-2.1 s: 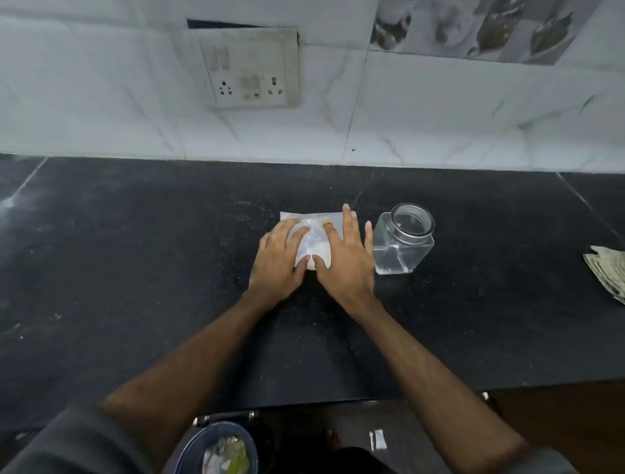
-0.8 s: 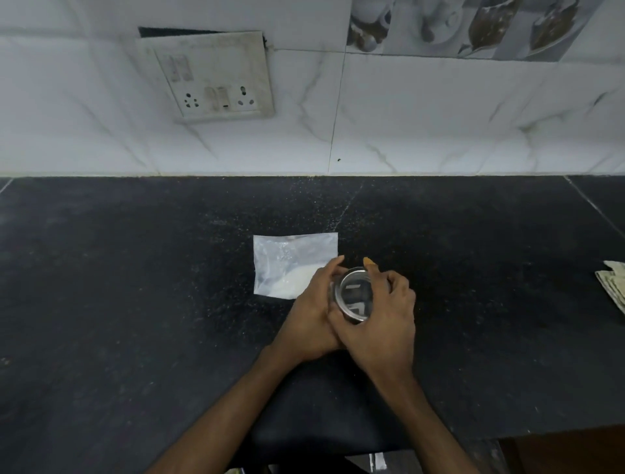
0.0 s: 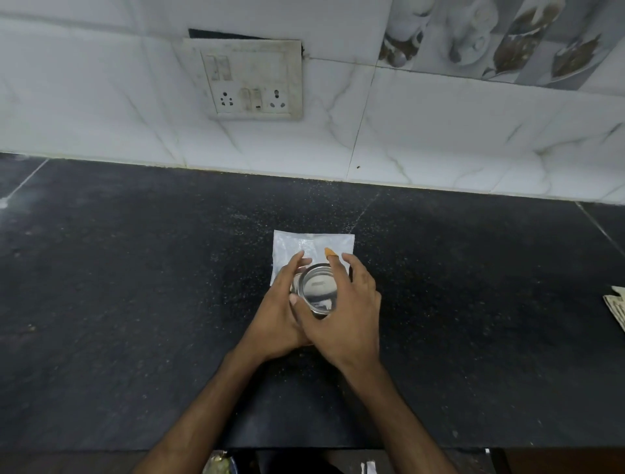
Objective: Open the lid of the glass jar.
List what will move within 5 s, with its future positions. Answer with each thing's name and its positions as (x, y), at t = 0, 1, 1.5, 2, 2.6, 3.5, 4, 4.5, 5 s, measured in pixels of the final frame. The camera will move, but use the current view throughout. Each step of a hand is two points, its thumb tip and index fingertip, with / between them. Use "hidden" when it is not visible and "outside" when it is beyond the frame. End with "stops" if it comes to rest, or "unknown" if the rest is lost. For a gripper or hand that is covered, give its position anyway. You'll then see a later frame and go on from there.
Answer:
square glass jar: (312, 298) (312, 306) (311, 308) (313, 313) (316, 303) (307, 341) (318, 334) (304, 339) (317, 333)
left hand: (329, 322)/(305, 256) (332, 321)/(313, 268) (334, 324)/(313, 270) (320, 332)/(315, 273) (330, 330)/(319, 273) (332, 321)/(327, 275) (320, 331)/(322, 272) (332, 317)/(330, 275) (317, 333)/(324, 273)
right hand: (293, 296)/(329, 248) (293, 295)/(306, 265) (294, 301)/(305, 265) (300, 308)/(299, 272) (293, 287)/(315, 258) (289, 274)/(322, 257) (296, 289)/(305, 268) (296, 271)/(318, 270) (290, 304)/(295, 279)

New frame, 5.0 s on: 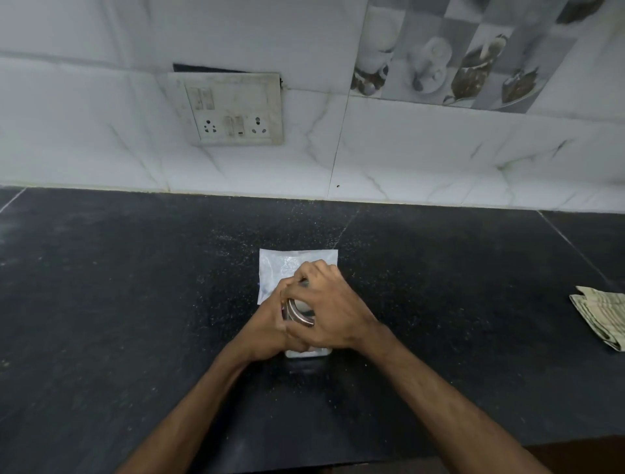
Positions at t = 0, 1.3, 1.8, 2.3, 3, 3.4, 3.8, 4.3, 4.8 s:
square glass jar: (307, 347) (304, 326) (309, 335) (303, 337) (305, 340) (307, 338) (308, 337) (304, 339) (310, 336)
right hand: (278, 319)/(283, 294) (289, 314)/(299, 273) (286, 313)/(305, 260) (289, 324)/(286, 263) (278, 328)/(290, 257) (281, 311)/(301, 257) (285, 303)/(305, 258) (293, 319)/(280, 282) (291, 308)/(298, 270)

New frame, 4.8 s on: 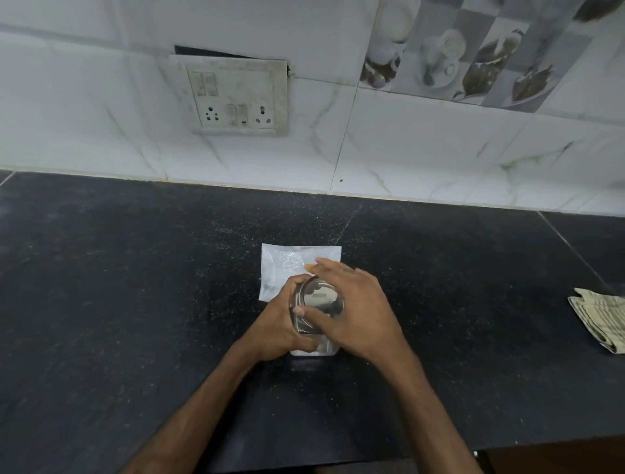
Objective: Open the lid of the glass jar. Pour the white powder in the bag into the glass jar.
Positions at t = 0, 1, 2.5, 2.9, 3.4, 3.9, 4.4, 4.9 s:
square glass jar: (314, 335) (314, 341) (325, 321) stops
round metal-rimmed jar lid: (320, 299) (318, 307) (369, 319) stops
zip bag of white powder: (295, 265) (295, 265) (304, 263) (301, 258) (306, 230) (299, 208) (292, 200) (304, 192)
left hand: (320, 345)/(318, 282) (328, 347)/(322, 284) (274, 232)/(263, 247) (276, 225)/(268, 225) (280, 203)/(278, 200) (293, 179)/(297, 169) (271, 157)/(270, 146) (274, 173)/(271, 151)
right hand: (298, 308)/(305, 268) (312, 333)/(295, 278) (344, 251)/(350, 253) (330, 230)/(330, 233) (349, 211)/(362, 194) (300, 189)/(304, 179) (336, 198)/(336, 196) (333, 155)/(333, 154)

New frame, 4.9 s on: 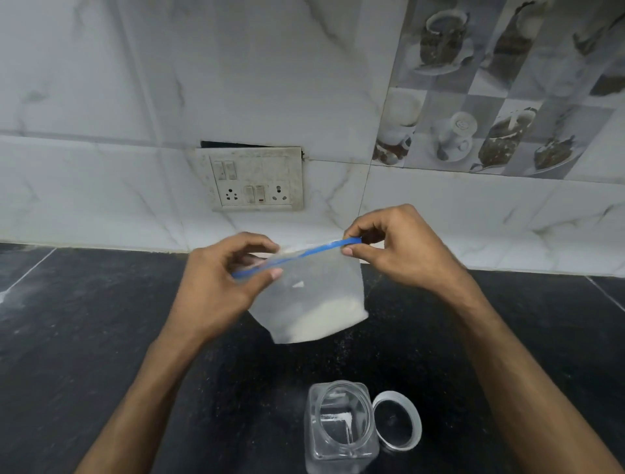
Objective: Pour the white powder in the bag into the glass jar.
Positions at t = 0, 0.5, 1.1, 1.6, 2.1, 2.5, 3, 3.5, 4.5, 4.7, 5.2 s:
zip bag of white powder: (311, 293) (316, 305) (301, 310) (322, 305) (332, 294) (338, 291) (339, 293) (397, 327) (423, 379) (420, 378) (415, 379)
left hand: (280, 272)/(276, 250) (334, 259)/(328, 251) (295, 270)/(290, 261) (299, 282)/(295, 276) (303, 290)/(305, 275) (302, 288)/(302, 271) (300, 298)/(300, 288) (348, 342)/(354, 329) (355, 417)/(375, 410) (352, 419)/(366, 417) (342, 417)/(356, 416)
right hand: (342, 249)/(342, 247) (372, 298)/(376, 258) (349, 313)/(340, 307) (376, 296)/(375, 292) (384, 280)/(387, 284) (391, 273)/(390, 275) (401, 286)/(409, 275) (461, 317)/(473, 301) (499, 347)/(530, 321) (504, 342)/(528, 323) (505, 334)/(535, 317)

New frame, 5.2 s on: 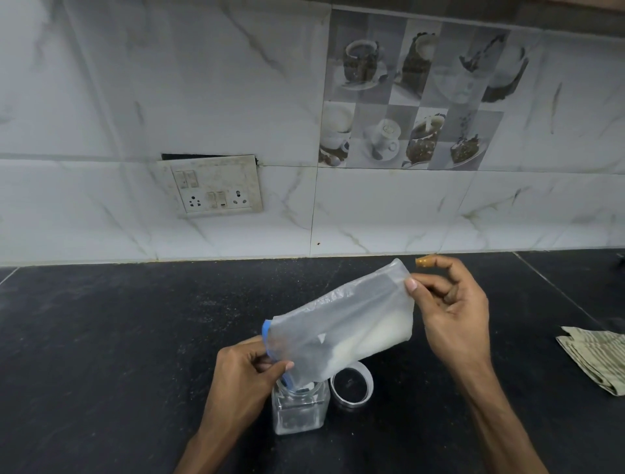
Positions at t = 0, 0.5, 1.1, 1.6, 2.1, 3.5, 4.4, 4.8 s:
left hand: (293, 366)/(299, 356) (293, 371)/(290, 364) (292, 370)/(291, 358) (295, 376)/(291, 340) (295, 378)/(290, 348) (295, 380)/(288, 352) (295, 381)/(289, 368) (296, 383)/(289, 368)
right hand: (404, 279)/(417, 262) (398, 278)/(411, 257) (394, 277)/(406, 258) (397, 273)/(408, 253) (394, 274)/(400, 260) (397, 297)/(424, 274) (400, 303)/(413, 296) (398, 302)/(410, 295)

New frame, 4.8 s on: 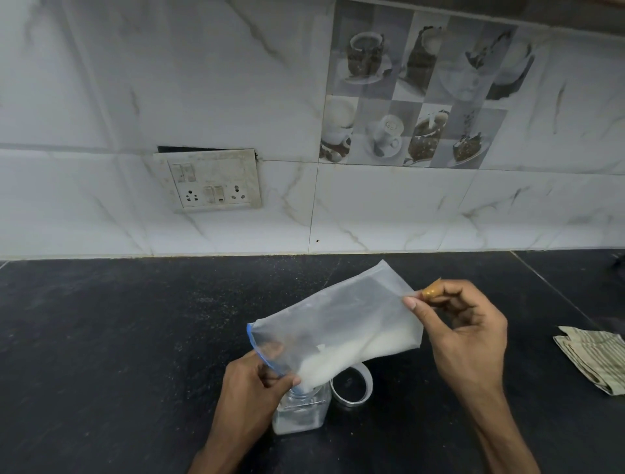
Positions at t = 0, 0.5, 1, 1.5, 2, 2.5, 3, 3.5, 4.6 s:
right hand: (403, 303)/(417, 296) (405, 306)/(417, 299) (408, 301)/(420, 297) (405, 303)/(414, 298) (408, 297)/(418, 296) (407, 300)/(416, 301) (410, 297)/(419, 295) (407, 300)/(409, 294) (399, 312)/(414, 283)

